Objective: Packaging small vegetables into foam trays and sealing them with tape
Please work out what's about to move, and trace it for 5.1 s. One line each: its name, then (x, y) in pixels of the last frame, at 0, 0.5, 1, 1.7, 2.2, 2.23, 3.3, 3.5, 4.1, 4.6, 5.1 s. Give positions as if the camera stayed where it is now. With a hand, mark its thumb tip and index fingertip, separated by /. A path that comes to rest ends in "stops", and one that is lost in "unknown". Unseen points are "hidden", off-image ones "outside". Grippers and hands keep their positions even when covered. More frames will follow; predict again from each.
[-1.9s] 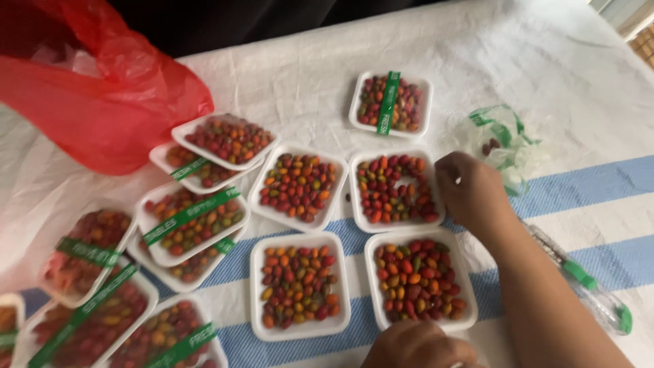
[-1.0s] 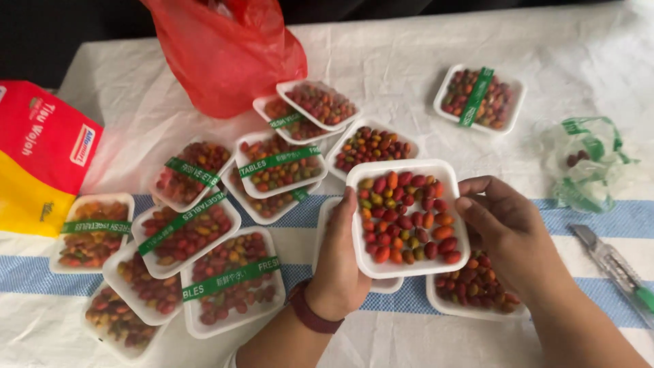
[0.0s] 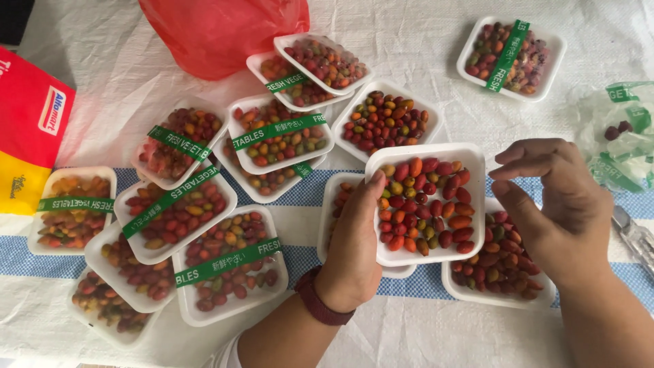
white foam tray of small tomatoes: (425, 203) (427, 205) (431, 210) (429, 208) (435, 212) (436, 213) (434, 217) (425, 214) (423, 214) (436, 219) (435, 219)
olive-green small tomato: hidden hidden hidden hidden hidden hidden (518, 197) outside outside (573, 177) (488, 203)
left hand: (380, 177)/(401, 160) (375, 174)/(403, 156) (386, 178)/(416, 162) (379, 179)/(399, 166) (387, 185)/(407, 171) (387, 185)/(403, 171) (385, 182)/(419, 170) (381, 181)/(409, 170) (379, 181)/(402, 165) (391, 185)/(422, 174) (390, 183)/(423, 169)
right hand: (497, 181)/(499, 178) (493, 181)/(486, 183) (472, 201)/(460, 174) (492, 189)/(483, 175) (464, 194)/(479, 185) (464, 194)/(476, 184) (527, 202)/(519, 195) outside outside (577, 189)/(587, 175) (552, 166)/(544, 154)

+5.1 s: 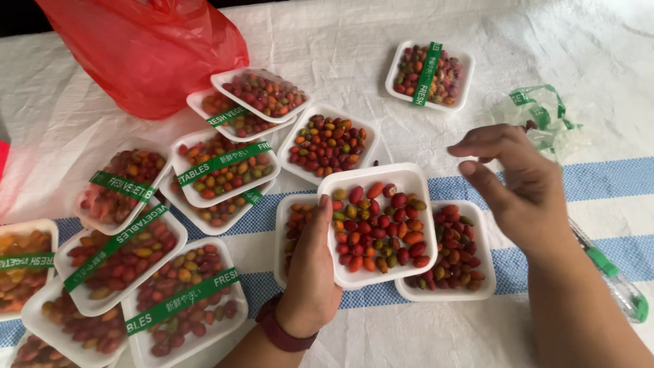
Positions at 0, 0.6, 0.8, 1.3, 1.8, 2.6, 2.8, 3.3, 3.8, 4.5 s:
white foam tray of small tomatoes: (377, 225) (390, 233) (395, 236) (393, 232) (387, 228) (385, 224) stops
dark red small tomato: hidden (406, 201) (406, 203) (505, 136) stops
left hand: (327, 197)/(359, 181) (344, 205)/(374, 192) (345, 209)/(365, 202) (342, 201)/(378, 188) (341, 198)/(379, 188) (328, 195)/(357, 177) (327, 194)/(380, 185) (331, 192)/(371, 182) (328, 194)/(358, 182) (325, 194)/(351, 178)
right hand: (463, 165)/(456, 155) (411, 210)/(407, 188) (413, 210)/(406, 195) (559, 115)/(571, 98) (476, 153)/(481, 140) (447, 213)/(426, 208) (449, 227)/(431, 225) (423, 243)/(398, 240) (392, 251)/(387, 236) (443, 233)/(434, 209)

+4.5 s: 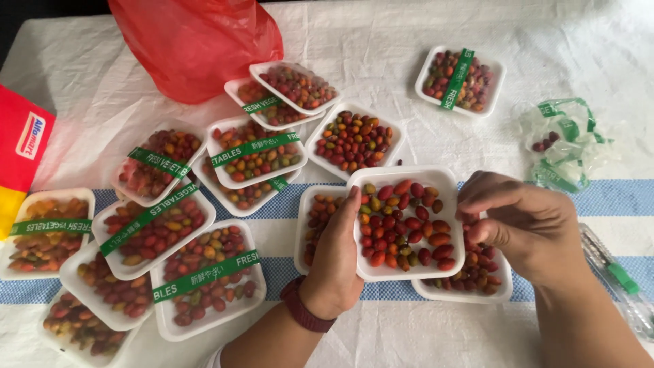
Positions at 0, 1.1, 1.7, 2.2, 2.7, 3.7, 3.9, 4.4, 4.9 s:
white foam tray of small tomatoes: (407, 223) (411, 226) stops
dark red small tomato: (467, 217) (541, 133) stops
red small tomato: hidden hidden hidden hidden hidden (498, 189) (501, 189) (487, 182) (448, 205)
left hand: (355, 190)/(379, 177) (357, 192)/(383, 182) (365, 193)/(392, 190) (368, 194)/(398, 186) (376, 201)/(388, 187) (369, 197)/(393, 190) (367, 196)/(390, 196) stops
right hand: (472, 235)/(465, 211) (565, 132)/(595, 143) (434, 220)/(428, 214) (439, 231)/(421, 228) (413, 242)/(410, 226) (509, 195)/(499, 183) (512, 197)/(504, 187) (486, 199)/(497, 170) (456, 216)/(449, 191)

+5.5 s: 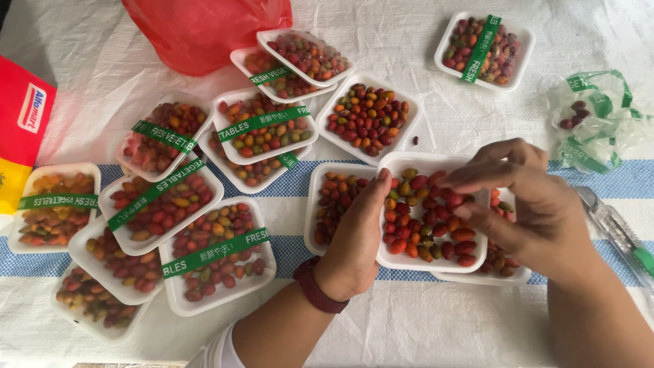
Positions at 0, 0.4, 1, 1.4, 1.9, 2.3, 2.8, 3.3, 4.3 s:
white foam tray of small tomatoes: (432, 212) (432, 212) (434, 214) (435, 213) (428, 206) stops
left hand: (381, 172)/(405, 170) (383, 172)/(413, 168) (385, 172)/(426, 167) (383, 173)/(417, 172) (391, 173)/(418, 166) (377, 169)/(411, 156) (384, 174)/(415, 162) (390, 182)/(412, 175) (373, 171)/(395, 160)
right hand: (459, 211)/(453, 192) (435, 231)/(421, 224) (464, 207)/(416, 202) (492, 197)/(458, 203) (491, 240)/(492, 157) (462, 256)/(453, 162) (462, 231)/(452, 165) (450, 239)/(423, 220) (501, 154)/(501, 146)

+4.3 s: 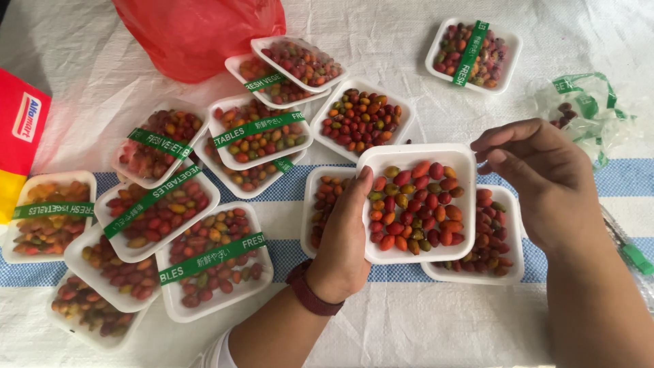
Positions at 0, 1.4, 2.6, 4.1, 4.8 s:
white foam tray of small tomatoes: (417, 203) (480, 118) (473, 131) stops
white foam tray of small tomatoes: (480, 236) (480, 236) (475, 222) (430, 205) (433, 207)
dark red small tomato: hidden hidden hidden (457, 206) (508, 154)
left hand: (365, 173)/(388, 162) (318, 167)/(327, 143) (343, 173)/(363, 153) (368, 171)/(417, 161) (366, 172)/(407, 160)
right hand: (490, 154)/(489, 146) (522, 135)/(507, 127) (497, 173)/(483, 172) (473, 211)/(452, 198) (612, 106)/(618, 91)

